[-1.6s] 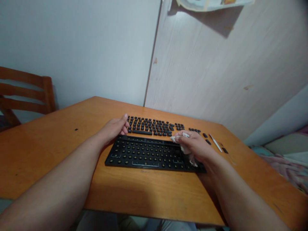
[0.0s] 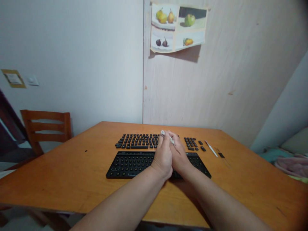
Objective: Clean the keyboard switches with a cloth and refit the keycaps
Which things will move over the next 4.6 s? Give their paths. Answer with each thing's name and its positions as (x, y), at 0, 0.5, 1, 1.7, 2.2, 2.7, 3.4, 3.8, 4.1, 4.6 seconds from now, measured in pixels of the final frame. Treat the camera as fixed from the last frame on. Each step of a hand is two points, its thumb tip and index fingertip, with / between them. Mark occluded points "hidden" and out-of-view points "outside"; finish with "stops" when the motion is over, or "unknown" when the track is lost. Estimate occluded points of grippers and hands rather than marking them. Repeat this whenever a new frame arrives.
white cleaning cloth: (167, 137) (160, 137) (157, 144) (155, 153) (155, 151) (158, 148) (154, 153) (158, 148) (155, 145) (157, 147)
right hand: (168, 139)/(164, 134) (161, 144)/(159, 130) (168, 138)/(165, 130) (164, 140)/(164, 147) (166, 142)/(161, 139) (164, 143)/(167, 151) (164, 146)/(162, 149) (164, 141)/(166, 152) (164, 144)/(161, 144) (164, 142)/(168, 153)

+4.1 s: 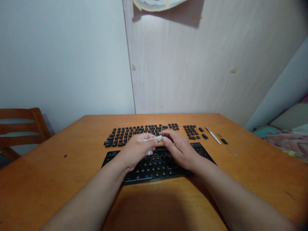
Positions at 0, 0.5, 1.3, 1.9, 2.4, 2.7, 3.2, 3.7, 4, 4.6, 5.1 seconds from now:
white cleaning cloth: (153, 141) (155, 144) (150, 149) (153, 143) (154, 143) (153, 143) (149, 139) (154, 146) (162, 147) (171, 152) (169, 153)
left hand: (161, 139)/(158, 144) (164, 146)/(163, 144) (160, 141)/(157, 145) (160, 143)/(161, 144) (161, 143)/(162, 144) (161, 142)/(161, 144) (155, 139)/(153, 141) (158, 148)/(157, 148) (164, 149)/(164, 149) (169, 153)/(171, 154) (168, 154)/(169, 155)
right hand: (164, 139)/(160, 140) (163, 137)/(168, 148) (162, 143)/(160, 145) (161, 138)/(165, 147) (162, 135)/(163, 148) (161, 138)/(165, 149) (170, 132)/(173, 140) (166, 137)/(169, 142) (167, 135)/(169, 141) (167, 131)/(169, 140) (167, 132)/(169, 141)

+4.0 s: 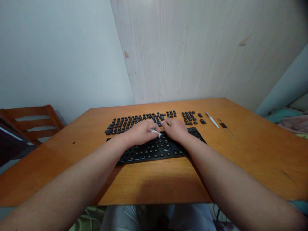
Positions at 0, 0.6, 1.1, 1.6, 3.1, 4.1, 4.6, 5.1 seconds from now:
white cleaning cloth: (156, 133) (165, 138) (164, 138) (162, 137) hidden hidden hidden hidden
left hand: (158, 135)/(159, 135) (164, 139)/(166, 139) (162, 139)/(164, 140) (159, 138)/(159, 140) (147, 142)/(147, 140) (133, 144)/(133, 142) (125, 145)/(125, 143) (117, 147)/(118, 144)
right hand: (162, 121)/(165, 128) (162, 118)/(165, 127) (162, 118)/(165, 127) (162, 120)/(167, 128) (163, 120)/(167, 128) (163, 122)/(168, 130) (163, 123)/(170, 131) (164, 123)/(171, 131)

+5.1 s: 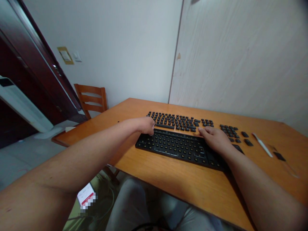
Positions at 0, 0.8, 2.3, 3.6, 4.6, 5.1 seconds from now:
left hand: (150, 135)/(151, 133) (146, 134)/(146, 130) (194, 147)/(193, 144) (186, 145)/(183, 144) (169, 142)/(167, 141) (161, 141)/(160, 139)

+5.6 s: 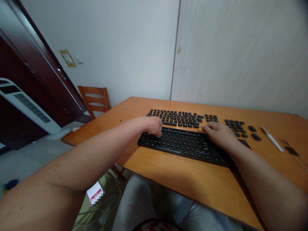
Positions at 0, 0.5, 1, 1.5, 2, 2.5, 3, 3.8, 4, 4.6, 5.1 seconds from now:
white cleaning cloth: hidden hidden hidden hidden hidden hidden hidden (193, 145) (192, 145) (186, 144) (176, 143)
left hand: (158, 137)/(158, 136) (151, 136)/(152, 134) (148, 136)/(149, 134) (147, 136)/(148, 133) (146, 135)/(147, 132) (172, 135)/(170, 133) (197, 145)/(194, 143) (190, 145)/(190, 145) (187, 145)/(190, 146) (182, 143)/(184, 146) (172, 142)/(174, 144)

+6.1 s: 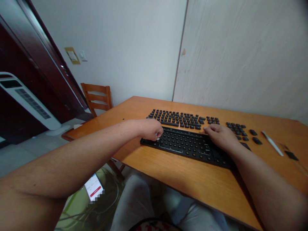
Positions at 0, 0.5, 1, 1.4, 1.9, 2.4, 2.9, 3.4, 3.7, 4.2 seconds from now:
white cleaning cloth: (158, 138) (152, 136) (150, 136) (150, 135) (183, 144) (194, 151) (190, 151) (180, 148) (173, 146) (164, 143)
left hand: (154, 138)/(157, 141) (148, 136)/(151, 138) (146, 136)/(150, 138) (148, 135)/(151, 135) (180, 143)/(182, 144) (190, 149)/(192, 151) (187, 150)/(188, 153) (177, 147)/(178, 150) (170, 145)/(170, 148) (161, 143)/(162, 146)

